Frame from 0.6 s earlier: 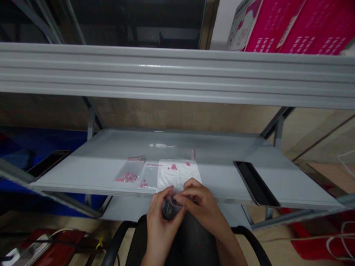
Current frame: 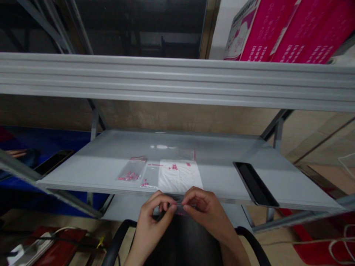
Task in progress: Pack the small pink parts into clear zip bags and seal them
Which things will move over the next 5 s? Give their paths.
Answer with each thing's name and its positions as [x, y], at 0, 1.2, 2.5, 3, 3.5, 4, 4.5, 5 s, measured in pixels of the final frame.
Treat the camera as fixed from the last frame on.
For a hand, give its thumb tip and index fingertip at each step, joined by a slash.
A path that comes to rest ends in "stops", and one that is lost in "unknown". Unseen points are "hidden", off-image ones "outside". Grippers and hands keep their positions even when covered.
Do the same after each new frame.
small clear zip bag: [178, 206] [177, 212] [151, 180] [151, 169] stops
small clear zip bag: hidden hidden hidden hidden [184, 156] [185, 164] [172, 185] [176, 209]
left hand: [174, 205]/[175, 209] [167, 205]/[168, 215] [147, 166]/[148, 171] [147, 159]/[148, 154] [182, 153]/[180, 149] [177, 161]/[177, 159] [161, 186]/[159, 189] [162, 200]/[159, 208]
right hand: [184, 208]/[183, 207] [176, 210]/[175, 213] [160, 169]/[152, 168] [198, 157]/[191, 156] [194, 163]/[185, 157] [194, 160]/[192, 157] [182, 184]/[178, 189] [172, 207]/[183, 212]

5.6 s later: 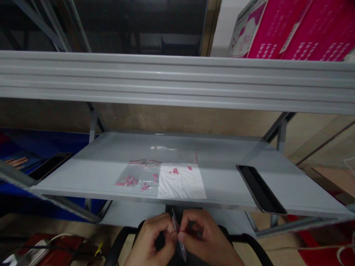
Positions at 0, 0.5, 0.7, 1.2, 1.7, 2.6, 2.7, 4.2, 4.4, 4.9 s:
small clear zip bag: [178, 233] [181, 225] [178, 223] [171, 206] [166, 207] [169, 205] [168, 205] [166, 208] stops
left hand: [174, 233]/[174, 246] [183, 240]/[183, 207] [183, 233]/[182, 211] [173, 209]/[170, 199] [172, 206]/[168, 195] [172, 207]/[168, 196] [171, 207]/[168, 197] [168, 208]/[163, 196] [168, 209]/[163, 197] [171, 206]/[167, 194]
right hand: [180, 236]/[183, 242] [188, 223]/[192, 227] [189, 221]/[192, 225] [181, 173]/[179, 174] [174, 194]/[170, 193] [178, 171]/[176, 172] [177, 176]/[175, 177] [176, 170]/[170, 170] [175, 170]/[170, 172] [173, 203]/[170, 197]

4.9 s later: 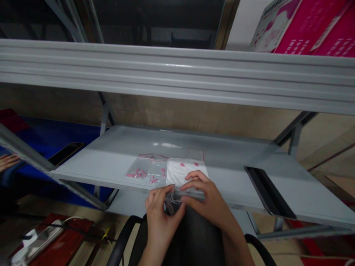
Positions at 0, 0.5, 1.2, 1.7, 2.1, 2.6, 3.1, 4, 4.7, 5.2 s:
small clear zip bag: [174, 201] [188, 201] [180, 211] [184, 214] [188, 209] [187, 210] [187, 211] [178, 206] [163, 205] [156, 167]
left hand: [178, 200]/[175, 187] [182, 208]/[183, 197] [173, 199]/[175, 200] [174, 201]/[175, 207] [179, 204]/[181, 211] [178, 204]/[180, 210] [175, 204]/[177, 210] [169, 199]/[170, 203] [166, 193]/[169, 199] [151, 178]/[145, 164]
right hand: [181, 196]/[178, 190] [192, 188]/[190, 191] [189, 201]/[187, 206] [190, 210]/[187, 191] [183, 207]/[181, 205] [185, 207]/[182, 206] [186, 207]/[185, 208] [186, 198]/[185, 203] [169, 190]/[167, 193] [162, 153]/[163, 151]

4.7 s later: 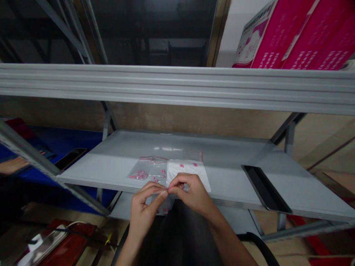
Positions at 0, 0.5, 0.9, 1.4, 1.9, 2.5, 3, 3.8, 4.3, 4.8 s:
small clear zip bag: [164, 202] [157, 168] stops
small clear zip bag: hidden hidden hidden hidden hidden [209, 155] [196, 195] [192, 201] [199, 195] [192, 197]
left hand: [167, 191]/[169, 197] [152, 179]/[147, 166] [158, 185]/[159, 178] [164, 191]/[166, 183] [183, 234]/[189, 223] [188, 222]/[192, 213] [188, 189]/[185, 180] [193, 195]/[192, 211] [197, 205]/[188, 192] [200, 205]/[195, 186]
right hand: [170, 189]/[168, 191] [162, 155]/[163, 153] [157, 157]/[158, 154] [194, 150]/[194, 147] [199, 148]/[201, 146] [213, 141]/[213, 140] [206, 190]/[204, 190] [190, 203]/[193, 211] [202, 199]/[207, 203] [201, 193]/[203, 200]

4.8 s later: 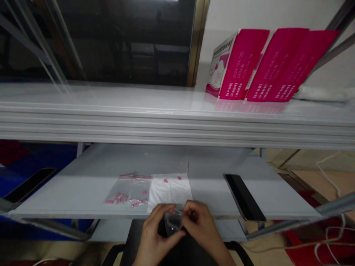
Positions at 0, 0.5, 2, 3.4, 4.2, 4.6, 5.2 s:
small clear zip bag: [174, 222] [165, 214] [164, 211] [170, 210] [169, 211] [170, 213] [165, 213]
small pink part: hidden hidden hidden [180, 179] [171, 199] hidden hidden
left hand: [182, 229]/[176, 209] [170, 216]/[164, 199] [168, 213]/[164, 197] [172, 215]/[170, 198] [172, 216]/[170, 197] [171, 219]/[169, 199] [171, 215]/[166, 197]
right hand: [184, 214]/[185, 223] [182, 179]/[180, 181] [183, 180]/[182, 180] [180, 183]/[179, 184] [175, 197]/[173, 198] [181, 175]/[178, 177] [168, 212]/[167, 211]

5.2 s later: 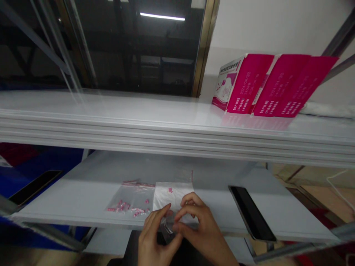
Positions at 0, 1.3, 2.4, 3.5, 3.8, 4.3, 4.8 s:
small clear zip bag: [169, 226] [183, 235] [175, 227] [142, 215] [141, 203] [144, 198] [144, 198]
left hand: [175, 228]/[170, 208] [166, 218]/[168, 226] [170, 220]/[172, 227] [143, 198]/[145, 203] [145, 184]/[147, 184] [144, 183]/[147, 173] [170, 204]/[174, 198]
right hand: [172, 225]/[172, 224] [186, 218]/[182, 226] [176, 220]/[175, 225] [154, 197]/[150, 199] [161, 183]/[155, 182] [187, 173]/[188, 171] [188, 171]/[189, 169]

